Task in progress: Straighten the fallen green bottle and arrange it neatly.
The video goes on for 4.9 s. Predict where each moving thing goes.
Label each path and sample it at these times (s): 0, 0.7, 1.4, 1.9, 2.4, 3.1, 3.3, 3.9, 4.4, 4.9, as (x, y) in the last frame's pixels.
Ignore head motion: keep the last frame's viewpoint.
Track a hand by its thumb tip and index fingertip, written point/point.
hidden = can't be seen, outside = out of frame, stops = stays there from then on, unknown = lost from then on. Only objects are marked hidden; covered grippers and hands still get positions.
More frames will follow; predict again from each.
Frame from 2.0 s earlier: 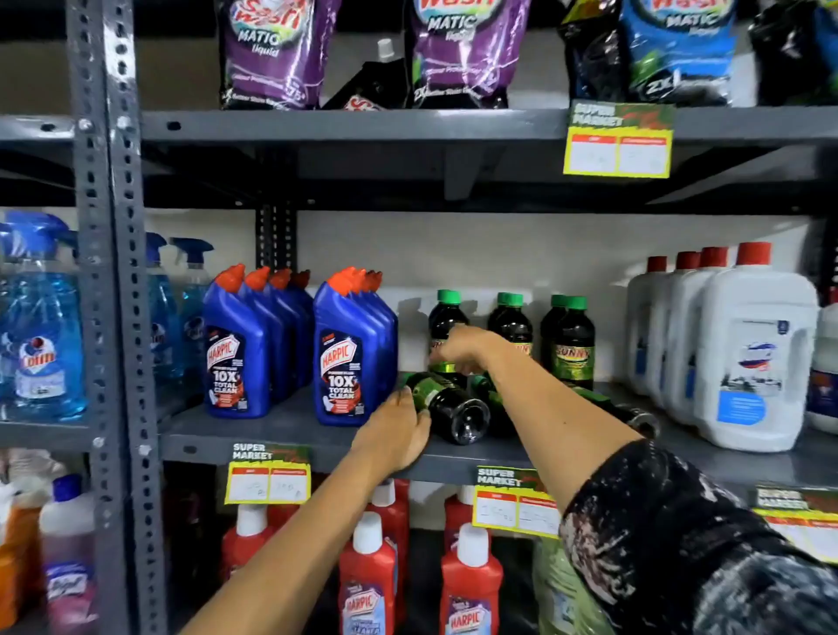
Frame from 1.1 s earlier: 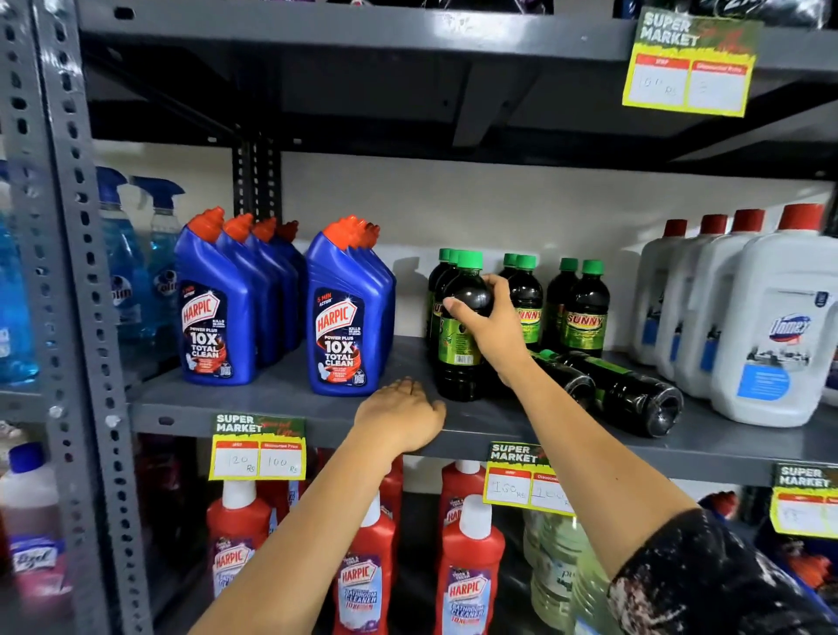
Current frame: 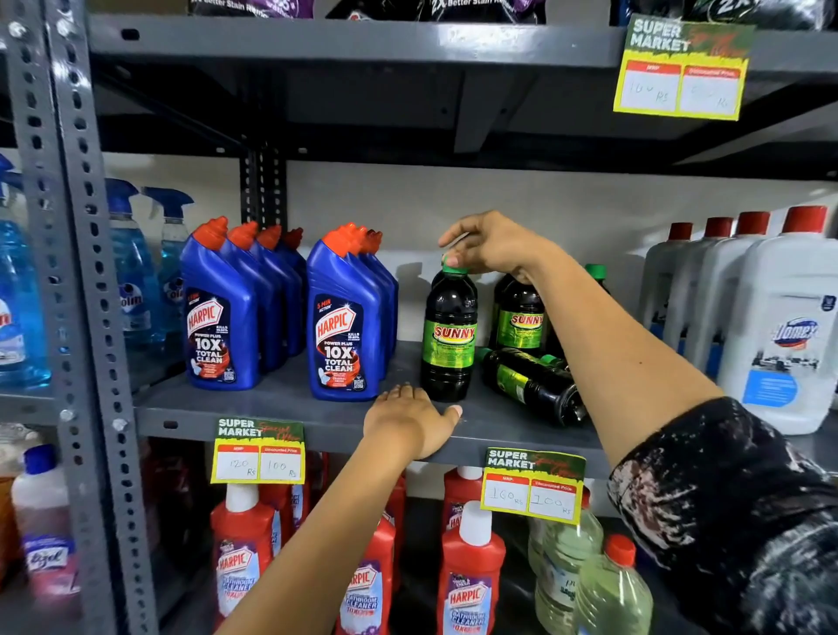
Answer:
dark Sunny bottle with green cap: (534, 384) (525, 385) (534, 337) (532, 335) (530, 336) stops
dark Sunny bottle with green cap: (625, 397) (625, 397) (625, 397) (625, 397) (625, 397) (618, 385) (617, 345) (609, 349) stops
right hand: (451, 265)/(442, 251) (476, 380)/(504, 358) (505, 263)/(540, 270) (523, 274)/(527, 266) (538, 278)/(519, 267) (569, 386)/(598, 358) (568, 351)/(624, 318) (601, 266)/(624, 258) (619, 277)/(603, 252) (626, 280)/(613, 260)

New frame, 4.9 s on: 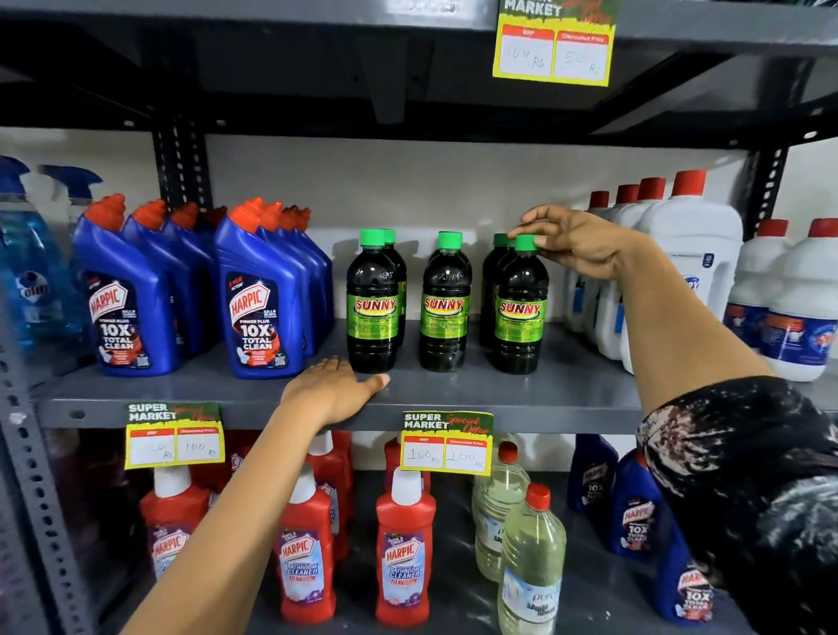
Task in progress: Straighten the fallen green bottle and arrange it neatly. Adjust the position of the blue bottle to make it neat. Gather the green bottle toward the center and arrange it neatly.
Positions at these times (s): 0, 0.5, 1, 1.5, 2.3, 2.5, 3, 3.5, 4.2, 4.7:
left hand: (385, 375)/(347, 354) (345, 386)/(338, 409) (154, 348)/(58, 313) (179, 354)/(93, 321) (176, 341)/(69, 302) (302, 345)/(285, 309) (397, 371)/(384, 338) (405, 373)/(390, 335) (404, 368)/(391, 331) (407, 358)/(364, 326)
right hand: (536, 246)/(522, 227) (495, 230)/(489, 212) (256, 383)/(293, 338) (249, 388)/(281, 333) (315, 379)/(330, 350) (401, 368)/(423, 356) (418, 362)/(465, 328) (430, 362)/(473, 333) (493, 359)/(531, 328) (502, 360)/(540, 329)

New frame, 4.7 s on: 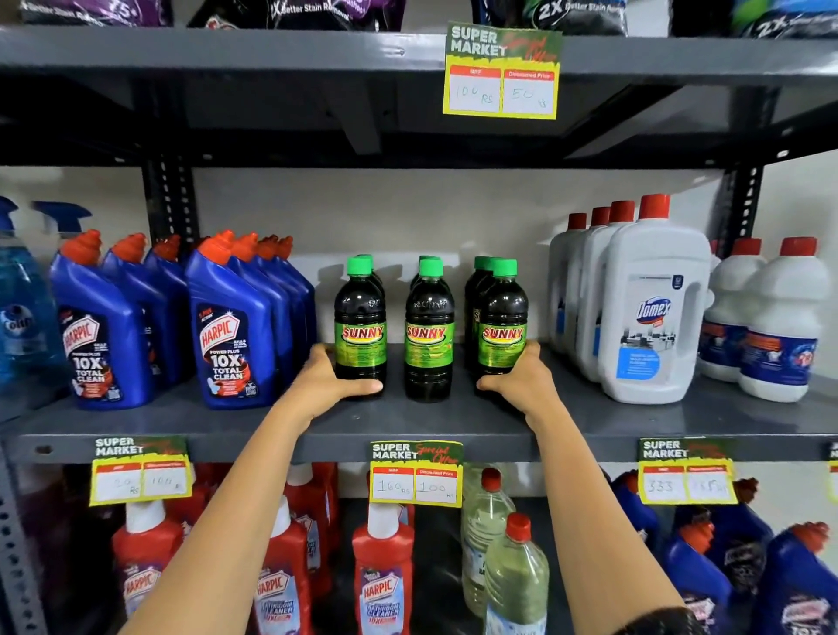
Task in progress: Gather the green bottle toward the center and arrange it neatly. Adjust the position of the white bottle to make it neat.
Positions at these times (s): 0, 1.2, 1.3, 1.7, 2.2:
left hand: (380, 385)/(340, 353) (455, 397)/(422, 363) (454, 396)/(421, 364) (521, 389)/(490, 366) (650, 400)/(626, 367)
right hand: (477, 385)/(517, 352) (478, 389)/(516, 355) (479, 390)/(517, 357) (637, 398)/(649, 395) (742, 384)/(802, 360)

